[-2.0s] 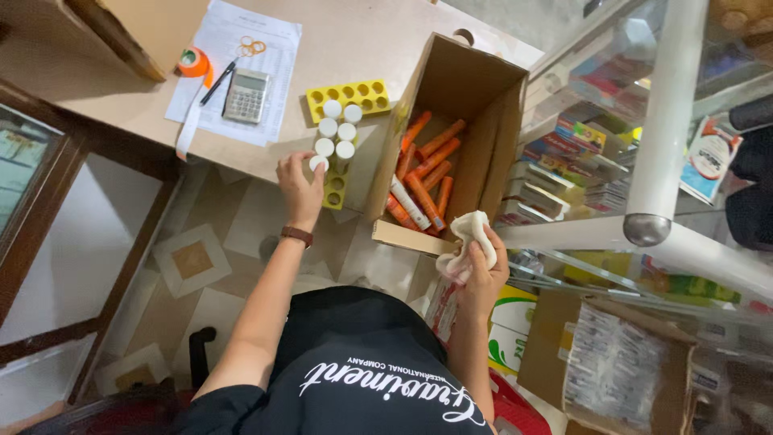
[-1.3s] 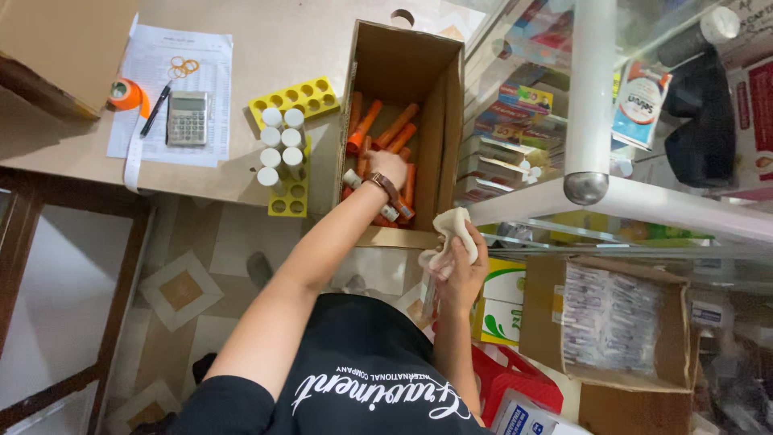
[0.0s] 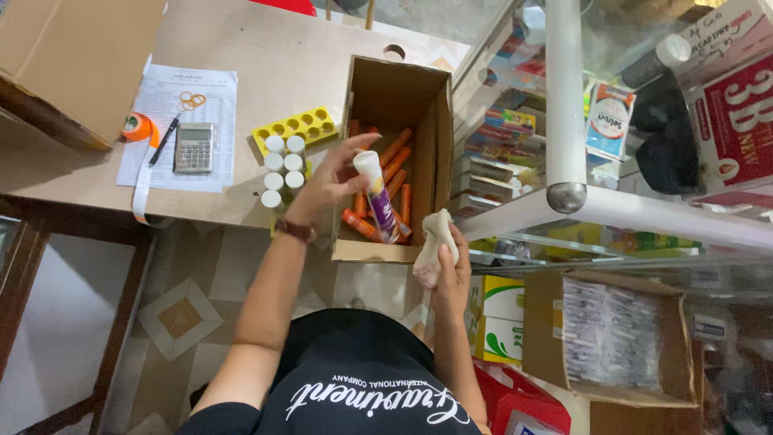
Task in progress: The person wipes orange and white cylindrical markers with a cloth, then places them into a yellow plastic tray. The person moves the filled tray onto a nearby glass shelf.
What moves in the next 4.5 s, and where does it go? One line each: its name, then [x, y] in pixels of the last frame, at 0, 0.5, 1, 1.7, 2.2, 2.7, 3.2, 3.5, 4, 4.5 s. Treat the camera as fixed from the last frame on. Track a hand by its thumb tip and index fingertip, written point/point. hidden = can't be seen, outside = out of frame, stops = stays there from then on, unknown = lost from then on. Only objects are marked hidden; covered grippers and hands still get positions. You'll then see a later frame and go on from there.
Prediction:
white cloth: [434, 245] [383, 246] [377, 230] [385, 266] [414, 256] [386, 244] [393, 269] [392, 274] [418, 253] [419, 254]
white tube with purple label: [377, 196] [374, 234] [377, 236] [364, 225] [377, 240] [393, 229] [361, 230] [360, 232] [303, 205] [310, 206]
left hand: [371, 181]/[374, 139] [357, 206]/[380, 189] [357, 219]/[392, 201] [334, 186]/[371, 178] [354, 196]/[381, 192] [379, 213]/[399, 208] [324, 194]/[344, 188] [342, 213]/[348, 194] [307, 216]/[305, 191] [305, 212]/[315, 197]
right hand: [445, 246]/[448, 225] [389, 273]/[391, 239] [371, 255]/[370, 222] [371, 289]/[375, 259] [410, 271]/[414, 247] [382, 267]/[372, 246] [389, 287]/[387, 270] [389, 292]/[386, 280] [413, 263]/[414, 248] [414, 262]/[416, 247]

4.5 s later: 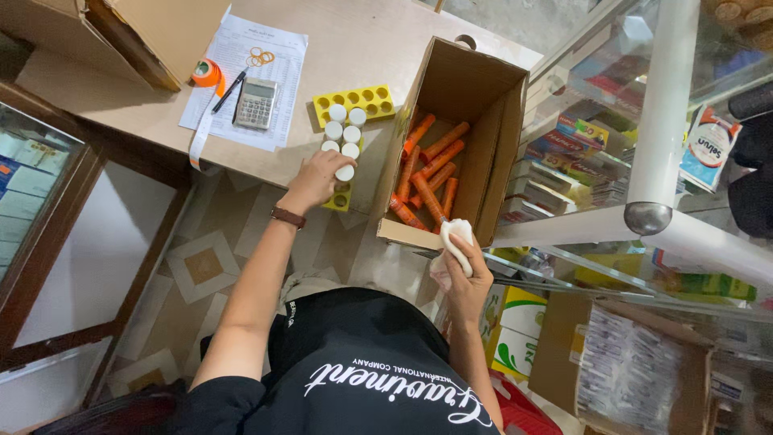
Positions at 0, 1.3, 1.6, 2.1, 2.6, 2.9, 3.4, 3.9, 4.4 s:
white cloth: [454, 247] [452, 234] [451, 234] [452, 238] [444, 220] [372, 231] [368, 221] [385, 225] [306, 190]
yellow tray with white tubes: [341, 172] [341, 172] [341, 172] [341, 172] [341, 172] [341, 172] [318, 154] [330, 177] [346, 166]
left hand: [339, 179]/[353, 165] [351, 174]/[352, 166] [350, 176]/[352, 167] [352, 173]/[354, 162] [318, 190]/[313, 181] [328, 197]/[324, 187] [323, 174]/[334, 180] [324, 192]/[331, 189] [326, 194]/[334, 183]
right hand: [447, 254]/[452, 238] [446, 237]/[451, 221] [444, 238]/[449, 221] [445, 244]/[449, 228] [439, 230]/[454, 205] [382, 237]/[368, 216] [367, 228]/[375, 210] [402, 240]/[409, 216] [452, 229]/[450, 222]

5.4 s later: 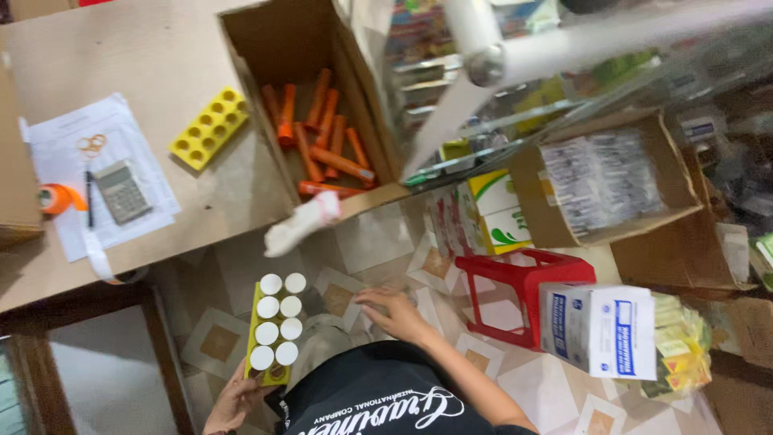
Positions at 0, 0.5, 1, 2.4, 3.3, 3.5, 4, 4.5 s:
white tube with purple label: [285, 355] [467, 305] [498, 250] [468, 178] [471, 137] hidden hidden hidden
yellow tray with white tubes: [272, 335] [462, 287] [487, 235] [482, 170] [486, 133] [501, 143] [516, 142] [516, 142]
left hand: [260, 375]/[266, 338] [448, 319]/[449, 296] [469, 261]/[467, 245] [473, 186]/[465, 163] [481, 144]/[471, 127] [495, 147]/[484, 135] [503, 157]/[498, 135] [442, 154]/[434, 152]
right hand: [365, 309]/[358, 300] [462, 323]/[458, 303] [480, 260]/[478, 248] [462, 199]/[469, 183] [467, 229]/[460, 224] [461, 233]/[459, 224] [456, 248]/[452, 240] [453, 250]/[450, 242]

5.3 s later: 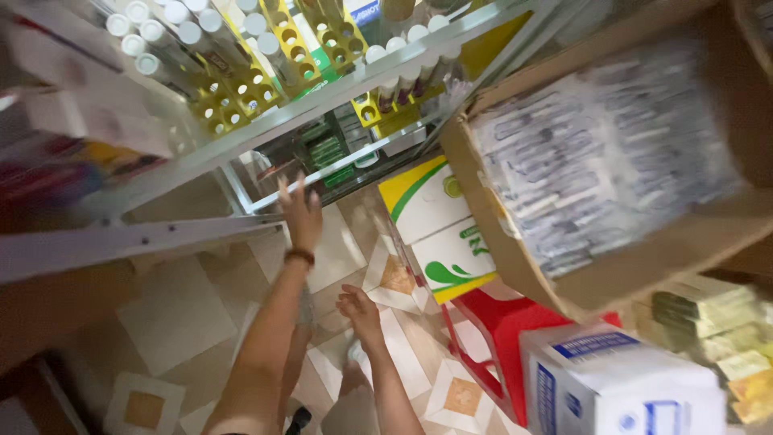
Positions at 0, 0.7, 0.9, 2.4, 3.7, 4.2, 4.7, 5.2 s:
left hand: [317, 187]/[300, 163] [222, 411]/[220, 384] [137, 422]/[128, 397] outside outside outside outside outside
right hand: [338, 291]/[337, 277] [285, 376]/[279, 343] [171, 412]/[165, 369] outside outside outside unknown

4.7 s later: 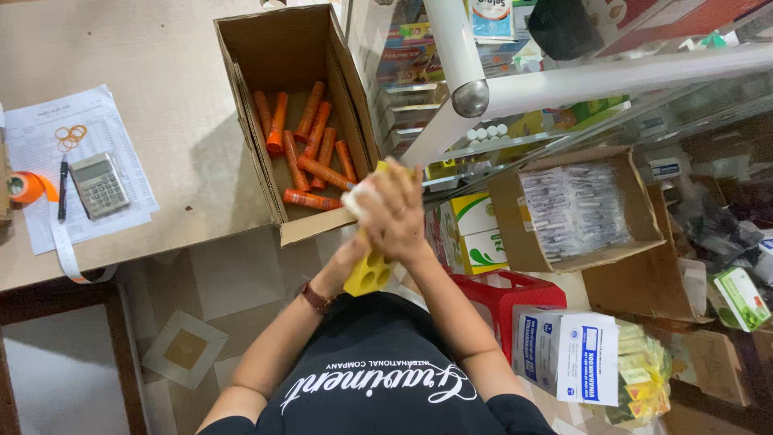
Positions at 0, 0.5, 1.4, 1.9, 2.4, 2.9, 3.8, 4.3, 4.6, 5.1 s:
white cloth: [362, 199] [413, 178] [384, 240] [396, 211] [376, 211] [389, 215] [413, 218] [412, 231] [412, 215] [331, 213]
yellow ten-hole tray: [377, 236] [371, 230] [351, 190] [244, 175] [219, 182] [221, 182] [214, 186] stops
orange tube: [326, 174] [326, 174] [326, 174] [326, 174] [326, 174] [326, 174] [326, 174] [305, 141] [315, 123] [331, 191]
left hand: [359, 235]/[388, 217] [354, 234]/[386, 221] [321, 181]/[363, 173] [216, 179]/[236, 156] [212, 171]/[207, 161] [218, 173]/[209, 170] [348, 164]/[332, 164] [323, 139]/[325, 118] [327, 132]/[311, 116] [319, 203]/[322, 171]
right hand: [358, 214]/[358, 195] [411, 186]/[418, 166] [366, 273]/[354, 266] [410, 202]/[409, 181] [388, 194]/[382, 177] [403, 200]/[395, 182] [432, 205]/[407, 202] [430, 211]/[399, 208] [431, 206]/[409, 198] [330, 243]/[331, 206]

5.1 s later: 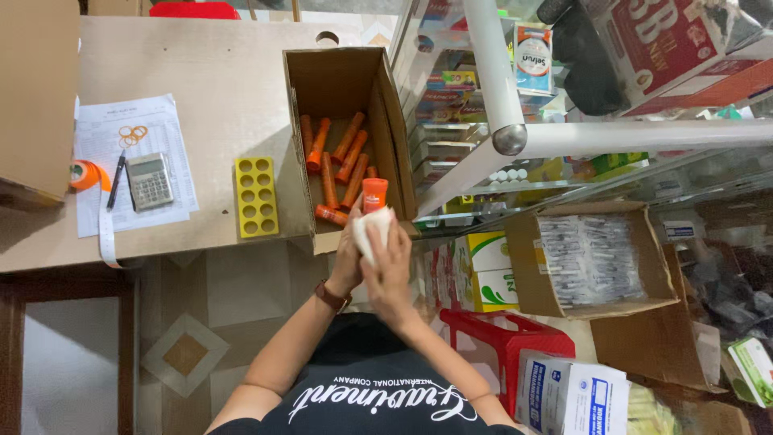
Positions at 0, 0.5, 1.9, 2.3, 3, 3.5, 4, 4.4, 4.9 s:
white cloth: [371, 231] [355, 222] [386, 209] [340, 227] [364, 231] [385, 236] [377, 236] [376, 237] [393, 236]
orange tube: [373, 211] [357, 220] [369, 233] [325, 190] [265, 164] [220, 138] [223, 139] [227, 143] [230, 149]
left hand: [360, 221]/[365, 193] [336, 230]/[362, 216] [356, 195]/[374, 191] [309, 170]/[328, 162] [246, 146]/[243, 135] [231, 134]/[220, 122] [233, 134]/[226, 120] [239, 135]/[225, 107] [351, 116]/[353, 111]
right hand: [366, 258]/[372, 225] [342, 241]/[359, 207] [387, 224]/[389, 195] [338, 243]/[326, 222] [359, 236]/[355, 223] [380, 236]/[380, 223] [371, 238]/[371, 224] [371, 239]/[370, 225] [388, 239]/[388, 224]

